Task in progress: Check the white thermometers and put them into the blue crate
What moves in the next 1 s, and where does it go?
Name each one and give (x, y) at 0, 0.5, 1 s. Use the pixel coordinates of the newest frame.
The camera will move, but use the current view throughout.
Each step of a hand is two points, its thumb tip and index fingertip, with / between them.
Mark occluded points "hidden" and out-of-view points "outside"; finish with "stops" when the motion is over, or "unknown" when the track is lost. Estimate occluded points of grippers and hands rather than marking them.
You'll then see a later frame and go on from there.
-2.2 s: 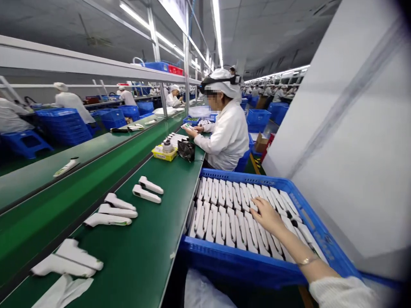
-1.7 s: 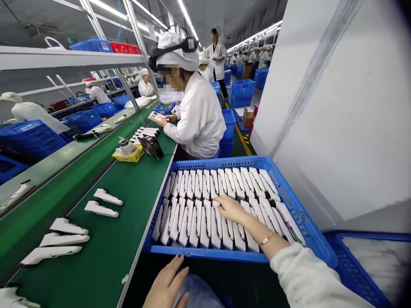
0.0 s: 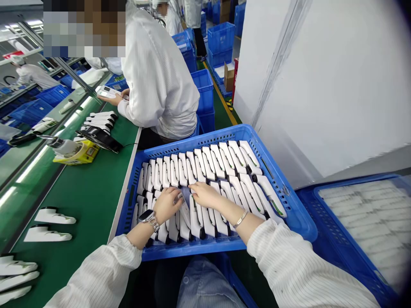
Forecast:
left hand: (181, 198)/(182, 193) (176, 209)/(175, 201) (182, 206)/(182, 197)

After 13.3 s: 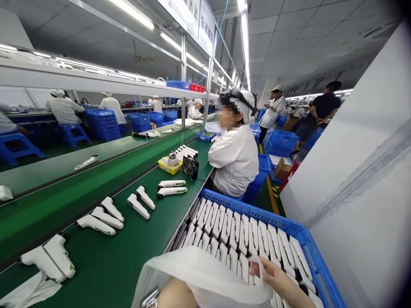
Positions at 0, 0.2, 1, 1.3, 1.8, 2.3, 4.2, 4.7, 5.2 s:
translucent white foam sheet: (196, 272) (217, 255) (254, 236) (252, 241) (239, 256) (237, 258) hidden hidden outside
white thermometer with black tip: (171, 192) (171, 192) (171, 192) (171, 192) (171, 192) (171, 192) hidden hidden outside
right hand: (262, 267)/(247, 258) (284, 257)/(282, 253) (327, 252)/(330, 251) (333, 251)/(334, 252) (272, 260)/(273, 244) (267, 287)/(265, 264) unknown

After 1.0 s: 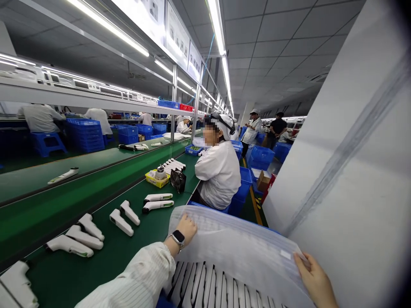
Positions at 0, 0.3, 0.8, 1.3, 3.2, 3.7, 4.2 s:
translucent white foam sheet: (238, 246) (236, 251) (224, 268) (222, 271) hidden hidden outside
white thermometer with black tip: (158, 205) (158, 205) (158, 205) (158, 205) hidden hidden outside
left hand: (192, 234)/(196, 230) (182, 255)/(183, 257) (174, 285)/(175, 285) (183, 292)/(175, 298) outside unknown
right hand: (296, 254)/(299, 254) (301, 253)/(303, 254) (253, 268)/(254, 253) (250, 298)/(248, 275) unknown

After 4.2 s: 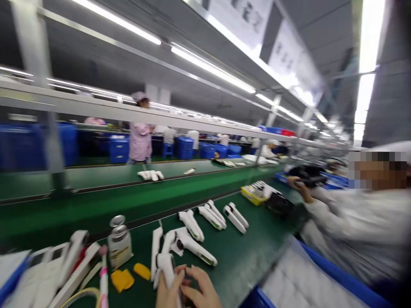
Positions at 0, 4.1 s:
white thermometer with black tip: (167, 270) (199, 293)
white thermometer with black tip: (196, 249) (205, 279)
left hand: (184, 268)/(184, 264) outside/(171, 305)
right hand: (187, 297)/(180, 283) outside

